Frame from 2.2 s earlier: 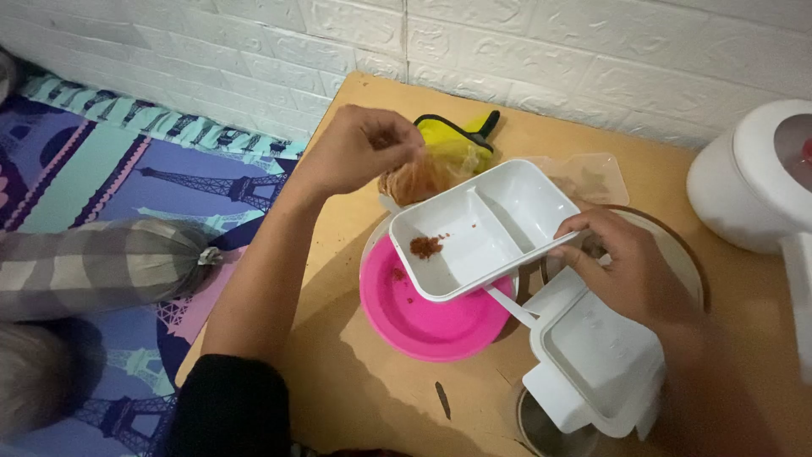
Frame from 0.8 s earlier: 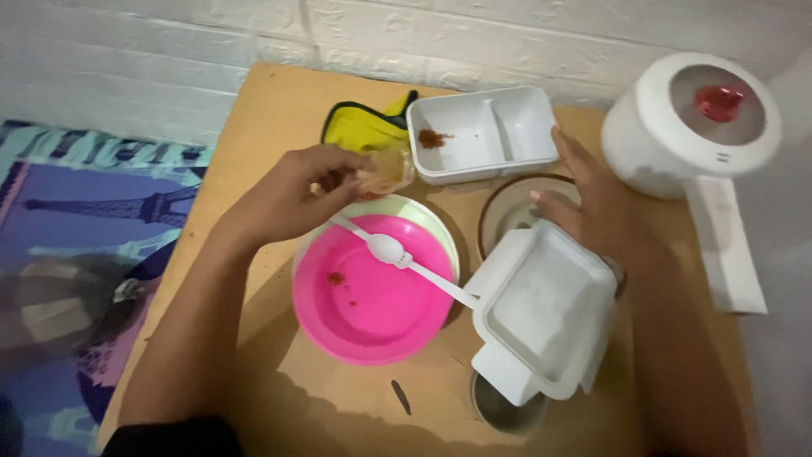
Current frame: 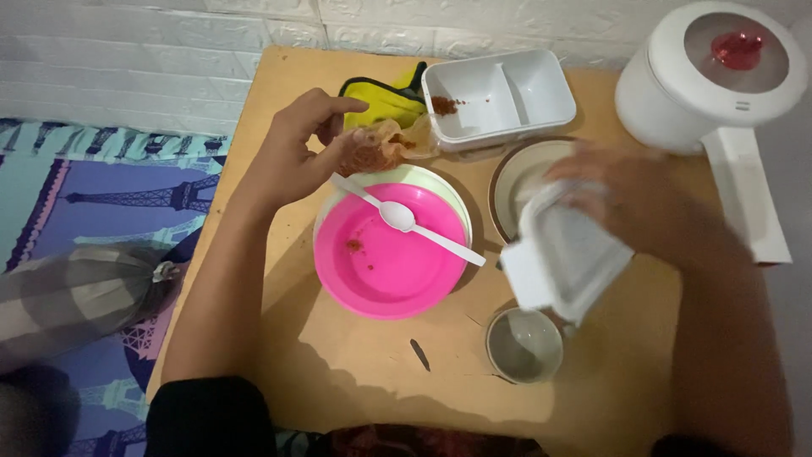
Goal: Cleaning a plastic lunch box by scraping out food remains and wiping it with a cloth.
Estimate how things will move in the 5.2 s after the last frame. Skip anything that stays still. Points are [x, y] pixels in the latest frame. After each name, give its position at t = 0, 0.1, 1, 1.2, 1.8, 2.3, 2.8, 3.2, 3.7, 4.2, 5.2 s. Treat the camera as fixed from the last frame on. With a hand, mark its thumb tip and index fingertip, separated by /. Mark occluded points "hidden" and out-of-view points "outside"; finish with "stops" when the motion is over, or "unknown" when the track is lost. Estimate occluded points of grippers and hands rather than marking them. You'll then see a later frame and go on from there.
white lunch box lid: [567, 251] [584, 210] [558, 161] [544, 166] stops
white plastic spoon: [378, 204] [378, 204] [378, 204] [379, 211] [379, 196] [378, 197] [438, 190] [397, 190] [397, 216] [602, 183] hidden
white plastic fork: [444, 242] [444, 242] [444, 242] [444, 242] [395, 225] [364, 225] [435, 157] [392, 208] [393, 241] [594, 189] hidden
pink plastic plate: [391, 250] [391, 250] [391, 250] [391, 250] [391, 250] [391, 250] [391, 250] [391, 250] [391, 250] [383, 240] [556, 176]
clear plastic bag of food scraps: [381, 147] [389, 146] [375, 149] [375, 149] [375, 149] [375, 149] [375, 149] [375, 149] [375, 149] [375, 149] [423, 144]
left hand: [359, 136]/[361, 110] [364, 138]/[366, 113] [346, 149]/[340, 151] [334, 187]/[342, 183] [341, 197]/[343, 193] [346, 205]/[342, 199] [419, 215]/[413, 214] [349, 191]/[337, 188] [353, 196]/[344, 185] [341, 201]/[339, 185] [421, 120]/[425, 101]
right hand: [567, 205]/[557, 185] [613, 161]/[606, 143] [598, 141]/[606, 121] [551, 176]/[559, 158] [426, 240]/[430, 222] [412, 235]/[391, 213] [425, 186]/[411, 185] [426, 215]/[422, 202] [431, 232]/[421, 219] [603, 212]/[616, 187] [607, 202]/[589, 173]

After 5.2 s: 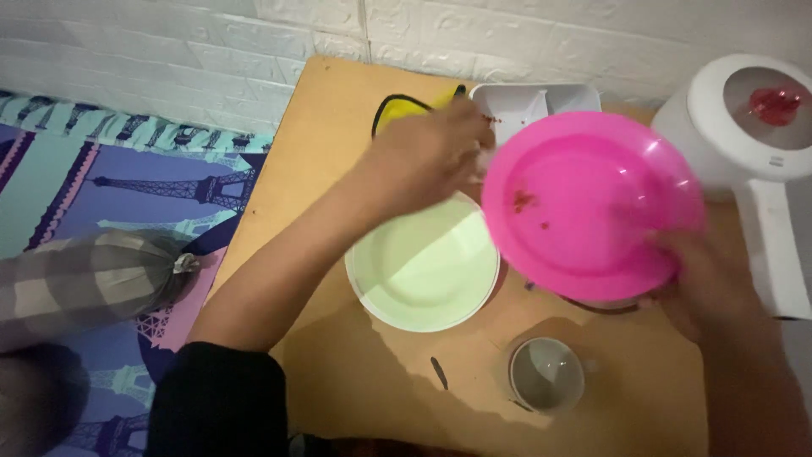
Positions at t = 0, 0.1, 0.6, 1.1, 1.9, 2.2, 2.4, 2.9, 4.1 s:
pink plastic plate: [593, 206] [617, 193] [589, 119] [553, 31] [564, 37] [579, 36] [581, 33] [577, 3] [476, 59]
clear plastic bag of food scraps: [476, 165] [480, 175] [453, 148] [428, 149] [467, 153] [473, 143] [465, 149] [448, 151] [446, 149]
left hand: [477, 143]/[484, 126] [476, 174]/[480, 161] [429, 177]/[440, 170] [421, 119]/[432, 111] [452, 176]/[456, 167] [449, 178]/[467, 161] [445, 171]/[465, 156] [440, 137]/[447, 127] [439, 137]/[443, 132]
right hand: [643, 236]/[625, 206] [667, 223]/[671, 170] [644, 160]/[655, 116] [599, 71]/outside [605, 85]/[628, 33] [619, 90]/[647, 34] [620, 90]/[650, 32] [607, 83]/outside [541, 124]/[554, 47]

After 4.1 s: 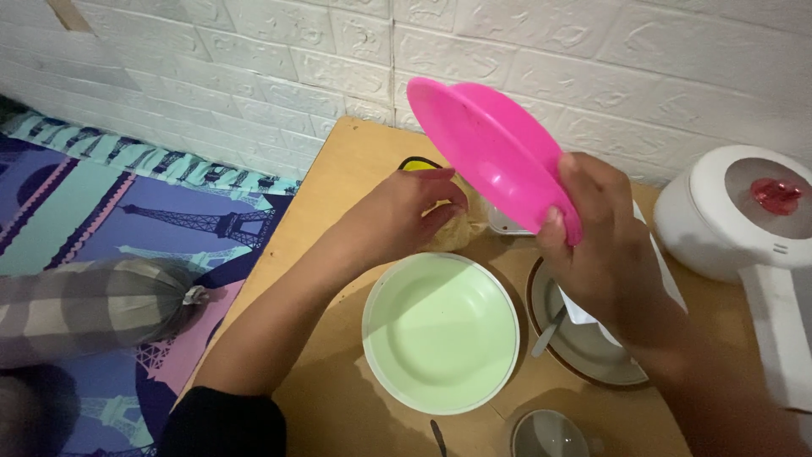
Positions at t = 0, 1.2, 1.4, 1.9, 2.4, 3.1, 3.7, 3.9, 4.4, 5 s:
white divided lunch box: [502, 222] [502, 222] [502, 222] [502, 222] [502, 222] [502, 222] [587, 171] [575, 170] [566, 182] [526, 126]
white plastic spoon: [690, 355] [690, 355] [690, 355] [690, 355] [690, 355] [704, 274] [725, 254] [722, 264] [659, 272] [645, 259]
pink plastic plate: [495, 159] [647, 218] [628, 255] [594, 322] [462, 326] [459, 336] stops
clear plastic bag of food scraps: [459, 218] [468, 210] [467, 218] [476, 225] stops
left hand: [455, 212]/[458, 208] [449, 237]/[466, 226] [440, 242]/[455, 231] [434, 277]/[440, 268] [422, 264]/[444, 250] [485, 144]/[487, 138] [480, 130]/[471, 129] [459, 116]/[449, 116] [458, 136]/[446, 134] [406, 131]/[402, 133]
right hand: [550, 214]/[564, 157] [715, 242]/[731, 207] [687, 264]/[696, 237] [669, 297]/[656, 262] [530, 328]/[538, 269] [678, 286]/[695, 308] [724, 279]/[713, 259] [720, 287]/[711, 255] [644, 276]/[639, 255] [634, 276]/[629, 260]

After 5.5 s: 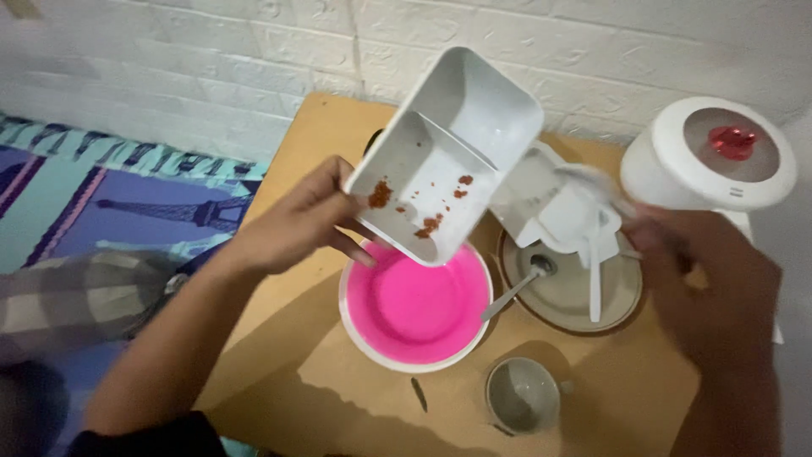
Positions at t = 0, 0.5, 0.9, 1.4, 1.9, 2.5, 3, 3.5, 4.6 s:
white divided lunch box: [443, 157] [440, 232] [443, 238] [444, 253] [434, 245] [428, 242] [418, 232] [411, 264] [388, 295]
white plastic spoon: [606, 194] [412, 288] [429, 263] [430, 265] [416, 287] [431, 273] [403, 287] [409, 300] [537, 243]
clear plastic bag of food scraps: [429, 191] [429, 191] [429, 191] [429, 191] [429, 191] [429, 191] [429, 191] [429, 191] [477, 213]
left hand: [361, 195]/[362, 197] [363, 280]/[357, 272] [372, 282]/[362, 274] [371, 290]/[359, 272] [369, 295]/[351, 273] [364, 293]/[349, 271] [359, 276]/[346, 264] [342, 278]/[339, 262] [484, 221]/[453, 200]
right hand: [642, 234]/[645, 214] [466, 316]/[429, 282] [475, 306]/[444, 260] [470, 292]/[437, 258] [461, 318]/[425, 286] [459, 307]/[435, 273] [443, 317]/[420, 289] [462, 320]/[436, 292] [583, 268]/[566, 247]

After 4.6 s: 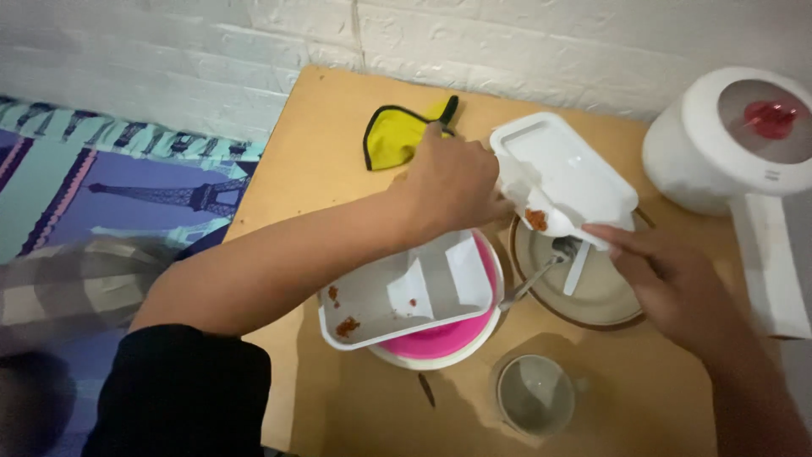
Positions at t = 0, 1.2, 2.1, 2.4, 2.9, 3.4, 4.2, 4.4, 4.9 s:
white divided lunch box: [409, 289] [409, 289] [409, 289] [400, 265] [407, 262] [429, 261] [464, 251] [471, 250] [477, 254]
white plastic spoon: [565, 227] [563, 202] [496, 164] [452, 255] [376, 296] [444, 261] [435, 287] [460, 270] [477, 271]
clear plastic bag of food scraps: [497, 194] [480, 169] [445, 186] [427, 179] stops
left hand: [506, 203]/[471, 180] [486, 197]/[453, 174] [440, 175]/[410, 184] [361, 274]/[367, 194] [358, 329]/[344, 223] [377, 330]/[361, 224] [413, 322]/[386, 239] [424, 301]/[396, 234] [417, 296]/[416, 252]
right hand: [614, 254]/[594, 230] [617, 232]/[589, 201] [542, 196]/[550, 187] [509, 288]/[490, 258] [439, 309]/[400, 288] [496, 302]/[469, 268] [497, 322]/[449, 290] [515, 306]/[473, 274] [519, 317]/[498, 276]

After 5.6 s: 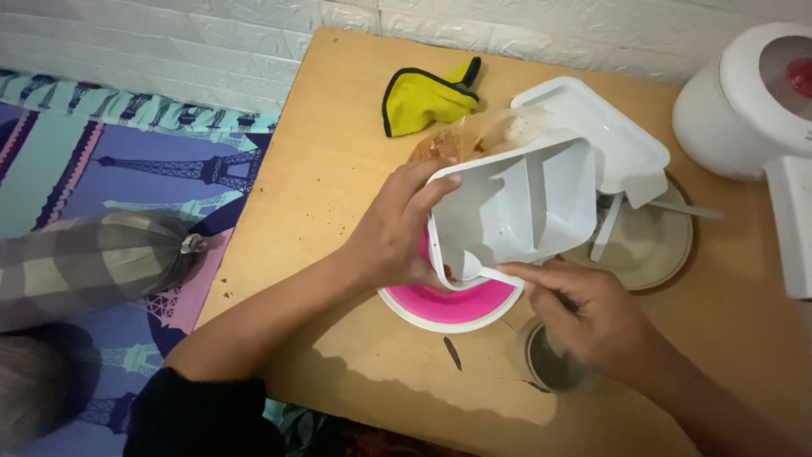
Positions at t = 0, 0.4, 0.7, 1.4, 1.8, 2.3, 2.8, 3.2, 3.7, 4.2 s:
white divided lunch box: [511, 209] [502, 234] [482, 248] [474, 246] [481, 240] [483, 242] [480, 232] [479, 234] [467, 214] [478, 247]
white plastic spoon: [482, 270] [510, 262] [574, 186] [572, 170] [454, 270] [452, 263] [487, 239] [479, 246] [447, 270] [555, 126]
left hand: [458, 282]/[457, 179] [447, 305]/[437, 179] [414, 310]/[413, 195] [410, 317]/[403, 197] [419, 325]/[406, 204] [426, 306]/[411, 215] [428, 308]/[407, 211] [425, 295]/[417, 256] [424, 295]/[398, 202] [415, 316]/[407, 200]
right hand: [532, 294]/[501, 270] [575, 285]/[547, 265] [652, 213]/[623, 197] [639, 220]/[626, 174] [507, 297]/[473, 269] [504, 288]/[469, 264] [531, 271]/[495, 239] [516, 296]/[481, 250] [493, 275]/[469, 263] [600, 150]/[590, 136]

